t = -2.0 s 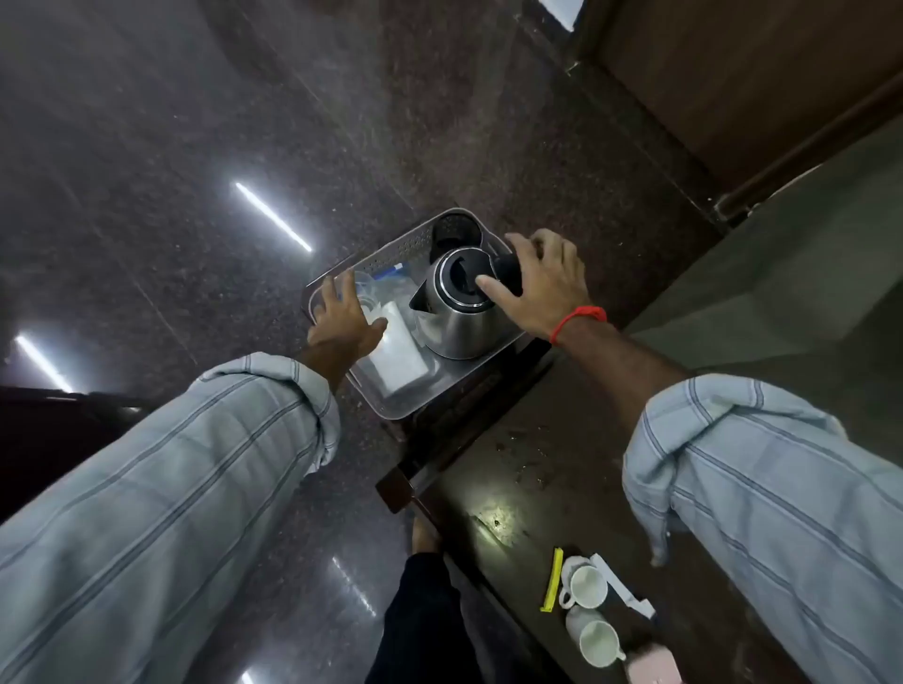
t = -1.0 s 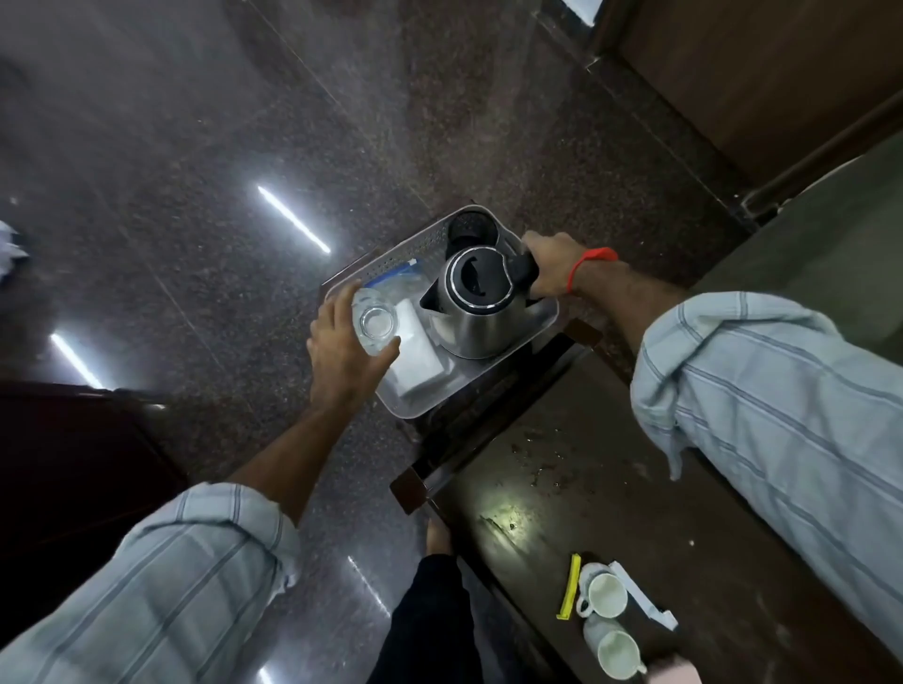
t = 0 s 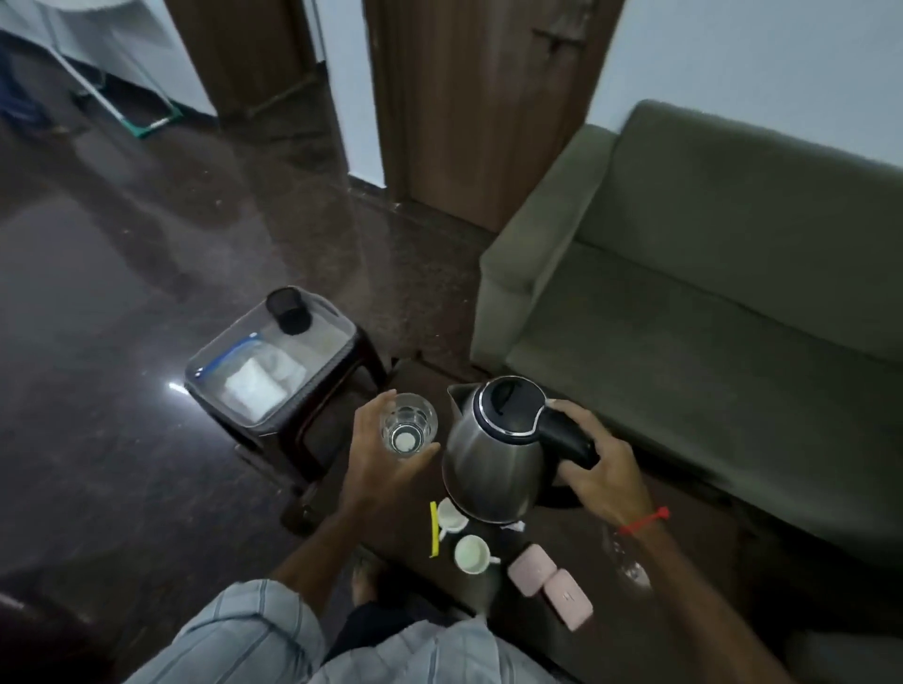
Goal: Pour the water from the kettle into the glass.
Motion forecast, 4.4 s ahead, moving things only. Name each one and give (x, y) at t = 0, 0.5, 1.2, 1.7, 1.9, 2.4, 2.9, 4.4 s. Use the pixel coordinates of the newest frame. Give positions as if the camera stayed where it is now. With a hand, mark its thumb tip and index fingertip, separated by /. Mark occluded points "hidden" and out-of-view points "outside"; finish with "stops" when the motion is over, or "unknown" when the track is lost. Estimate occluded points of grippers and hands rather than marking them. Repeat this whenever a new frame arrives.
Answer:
steel electric kettle: (499, 448) (670, 559) (738, 598) (761, 614) (762, 618) (761, 620) (781, 632) (766, 621)
clear drinking glass: (408, 426) (559, 467) (604, 489) (612, 495) (612, 499) (611, 510) (610, 512) (594, 512)
left hand: (437, 450)/(397, 392) (575, 503)/(565, 427) (613, 527)/(607, 454) (624, 537)/(619, 459) (626, 542)/(627, 469) (625, 557)/(625, 477) (621, 560)/(616, 481) (602, 561)/(595, 477)
right hand: (568, 476)/(546, 404) (749, 606)/(724, 514) (791, 584)/(722, 486) (782, 551)/(695, 469) (775, 544)/(687, 466) (765, 521)/(671, 469) (776, 515)/(680, 474) (767, 509)/(672, 484)

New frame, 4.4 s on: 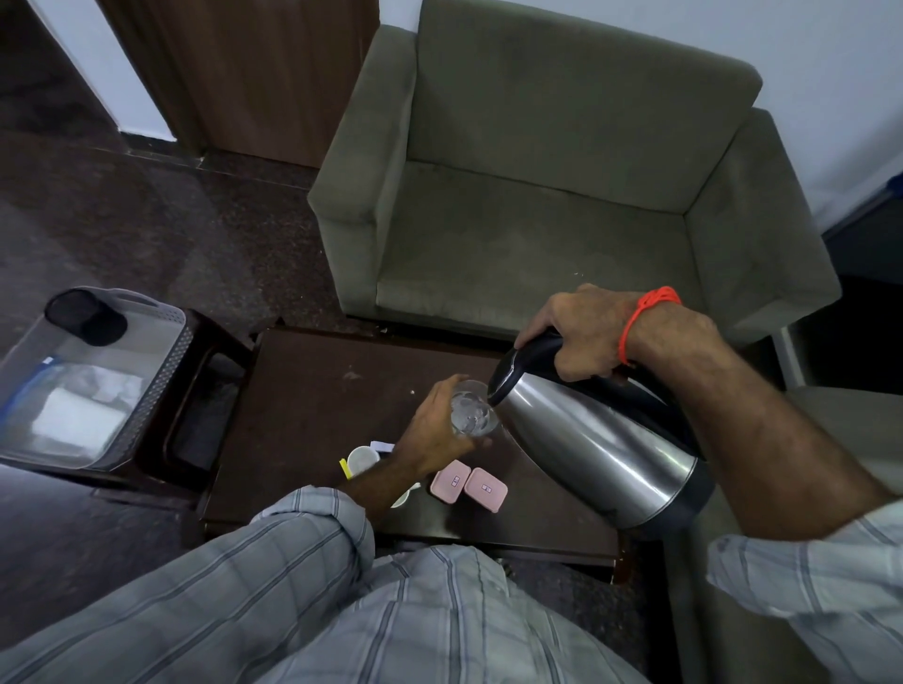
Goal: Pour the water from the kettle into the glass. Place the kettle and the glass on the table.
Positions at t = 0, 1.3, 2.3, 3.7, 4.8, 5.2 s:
steel electric kettle: (595, 439) (599, 446) (603, 444) (589, 441) (493, 400) (472, 421)
clear drinking glass: (473, 409) (467, 419) (468, 423) (462, 415) (350, 390) (332, 380)
left hand: (489, 447)/(467, 379) (483, 457)/(462, 390) (483, 460)/(464, 393) (485, 449)/(457, 385) (368, 402)/(343, 376) (348, 396)/(319, 369)
right hand: (582, 351)/(513, 358) (583, 363)/(513, 369) (590, 364)/(513, 362) (577, 362)/(505, 361) (514, 419)/(537, 394) (494, 449)/(512, 424)

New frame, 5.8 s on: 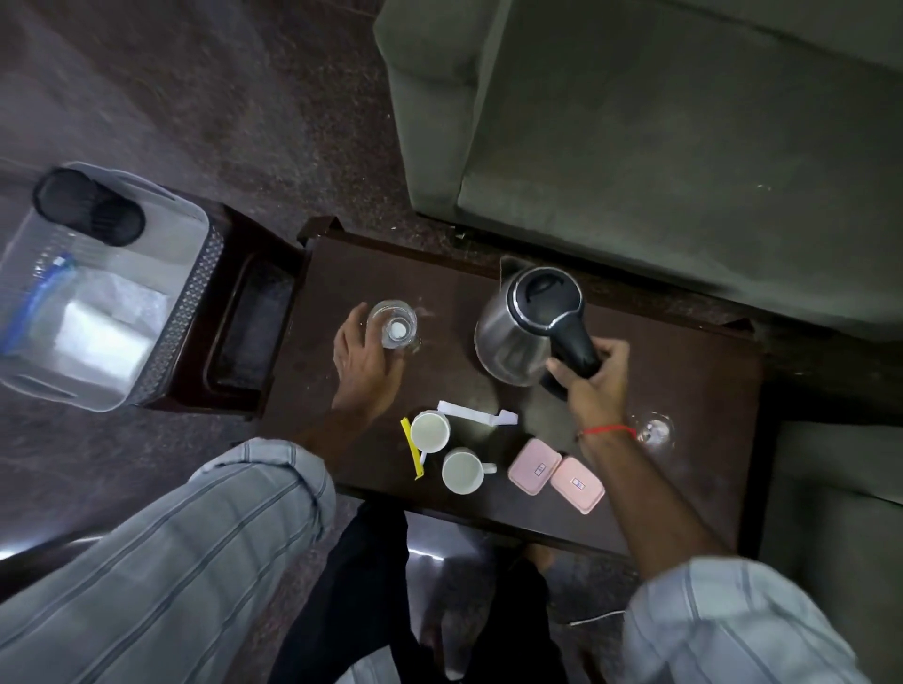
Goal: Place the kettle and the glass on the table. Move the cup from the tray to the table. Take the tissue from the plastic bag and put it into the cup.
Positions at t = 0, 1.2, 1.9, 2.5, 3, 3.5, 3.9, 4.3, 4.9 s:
black cup: (89, 207) (89, 207) (89, 207) (83, 205) (129, 267) (466, 401) (655, 439) (644, 392) (647, 400)
left hand: (403, 351)/(384, 315) (342, 396)/(340, 384) (51, 384)/(68, 382) (71, 369)/(88, 362) (35, 281)/(48, 284) (445, 407)/(451, 371) (655, 446)/(612, 419) (604, 428)/(597, 419) (350, 415)/(342, 400)
right hand: (548, 365)/(585, 344) (490, 415)/(499, 357) (131, 290)/(97, 254) (91, 247)/(83, 227) (148, 308)/(148, 300) (478, 397)/(480, 365) (683, 454)/(668, 452) (660, 412)/(655, 401) (523, 417)/(514, 409)

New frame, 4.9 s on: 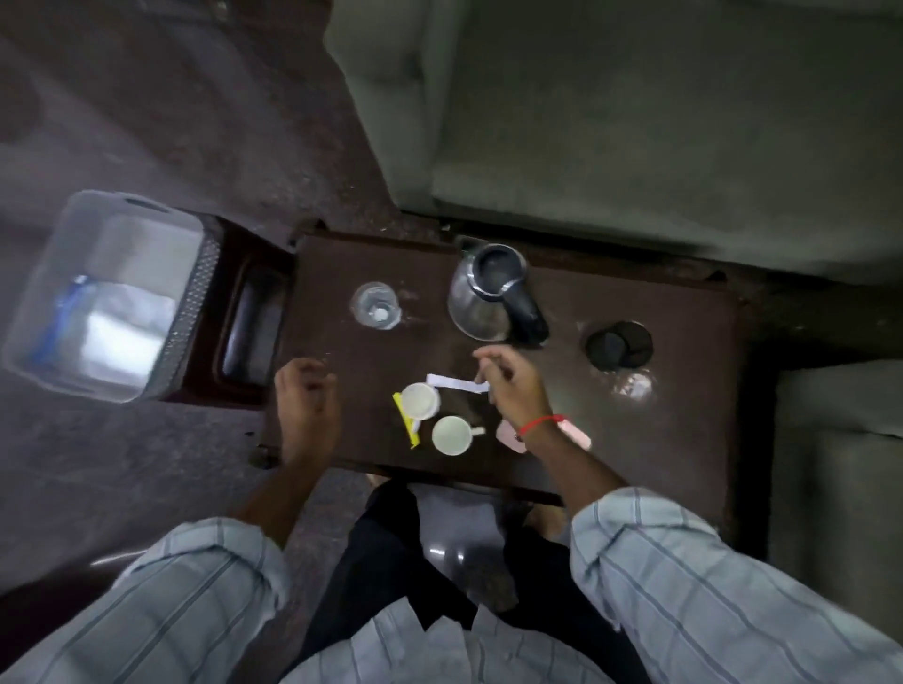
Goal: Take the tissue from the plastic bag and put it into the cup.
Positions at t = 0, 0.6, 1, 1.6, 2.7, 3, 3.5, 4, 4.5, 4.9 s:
clear zip bag with blue seal: (106, 333) (106, 333) (100, 327) (73, 287) (571, 338) (565, 350) (572, 408) (570, 422) (527, 384) (434, 404)
white folded tissue: (120, 348) (120, 348) (109, 339) (90, 312) (509, 327) (506, 325) (535, 352) (559, 390) (724, 371) (632, 383)
left hand: (327, 378)/(318, 363) (84, 352)/(88, 349) (125, 336)/(125, 343) (93, 338)/(89, 338) (476, 368)/(476, 344) (460, 356)/(460, 329) (490, 374)/(490, 345) (507, 395)/(512, 365) (450, 369)/(452, 359) (379, 407)/(368, 382)
right hand: (486, 366)/(475, 359) (113, 345)/(102, 333) (163, 321)/(152, 313) (185, 309)/(186, 271) (771, 348)/(715, 320) (709, 317)/(700, 290) (640, 439)/(674, 405) (616, 436)/(650, 431) (758, 390)/(770, 381) (665, 414)/(667, 384)

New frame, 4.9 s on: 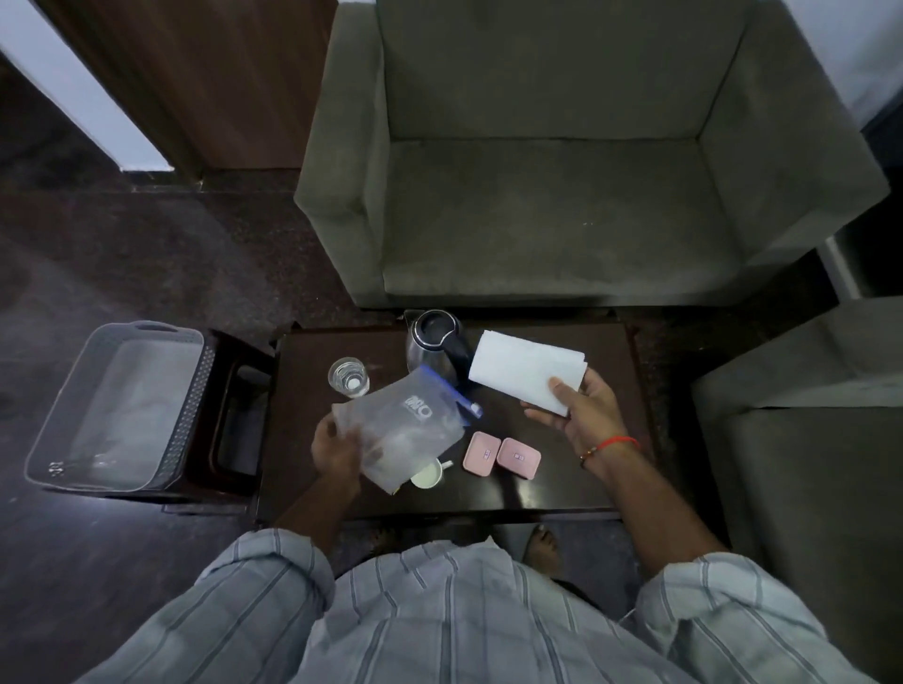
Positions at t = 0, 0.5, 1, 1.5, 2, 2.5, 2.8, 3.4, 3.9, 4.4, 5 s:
clear zip bag with blue seal: (404, 426) (329, 455) (316, 447) stops
white folded tissue: (528, 371) (459, 397) (413, 393) (458, 351) (487, 387) (486, 395) (494, 388) (502, 399) (538, 413) (581, 393) (564, 370)
left hand: (362, 433)/(352, 417) (295, 456)/(295, 455) (328, 405)/(333, 405) (396, 334)/(426, 338) (456, 379)/(454, 356) (466, 399)/(460, 374) (471, 390)/(471, 379) (470, 390)/(482, 373) (495, 394)/(513, 388) (530, 374)/(527, 348) (514, 393)/(521, 382)
right hand: (549, 384)/(550, 368) (479, 408)/(480, 394) (436, 399)/(435, 384) (513, 337)/(495, 320) (523, 353)/(519, 340) (498, 389)/(508, 366) (511, 395)/(509, 376) (520, 391)/(518, 375) (555, 405)/(548, 390) (604, 395)/(601, 383) (590, 375)/(578, 368)

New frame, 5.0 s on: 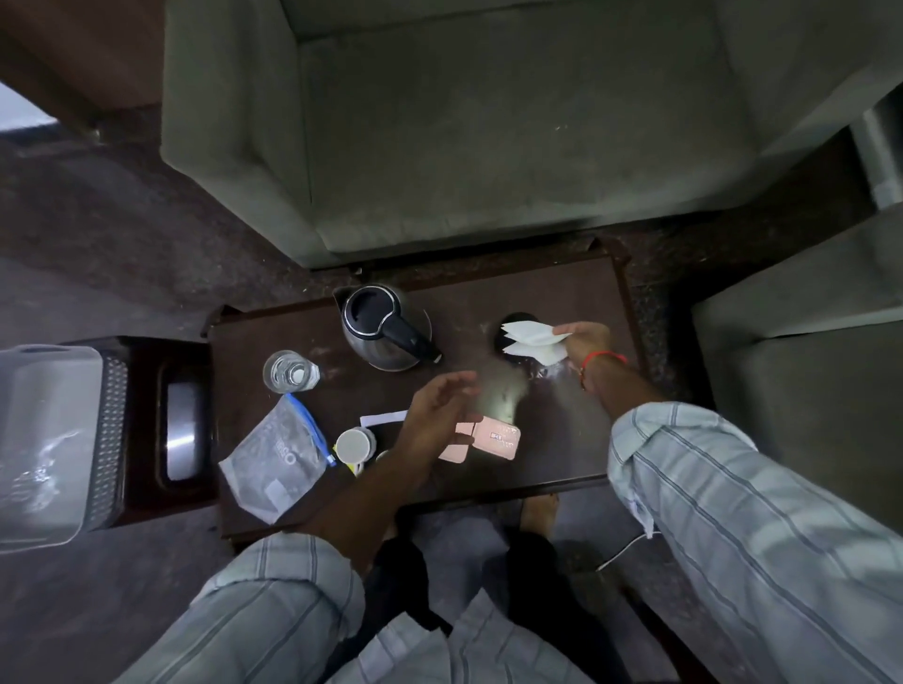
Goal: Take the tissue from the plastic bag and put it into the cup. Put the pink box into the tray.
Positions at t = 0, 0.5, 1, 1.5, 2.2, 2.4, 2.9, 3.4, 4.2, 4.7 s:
white folded tissue: (535, 341) (519, 335) (516, 329) (518, 331) (518, 331) (518, 331) (518, 331) (518, 331) hidden hidden
small pink box: (456, 444) (456, 444) (456, 444) (456, 444) (456, 444) (455, 434) (460, 424) (324, 456) outside (42, 489)
small pink box: (495, 437) (495, 437) (495, 437) (495, 437) (495, 437) (494, 436) (495, 434) (424, 437) (55, 472) (74, 486)
left hand: (468, 394)/(476, 378) (464, 381)/(475, 367) (462, 387)/(470, 378) (423, 388)/(434, 404) (443, 451)/(436, 436) (458, 462)/(438, 433) (463, 445)/(437, 410) (324, 469)/(294, 452) outside (33, 506)/(17, 497)
right hand: (566, 345)/(552, 335) (539, 328)/(533, 319) (536, 331)/(529, 323) (528, 379)/(505, 378) (498, 459)/(501, 433) (495, 466)/(513, 420) (499, 459)/(510, 427) (409, 461)/(431, 462) (40, 511)/(46, 470) (76, 499)/(57, 481)

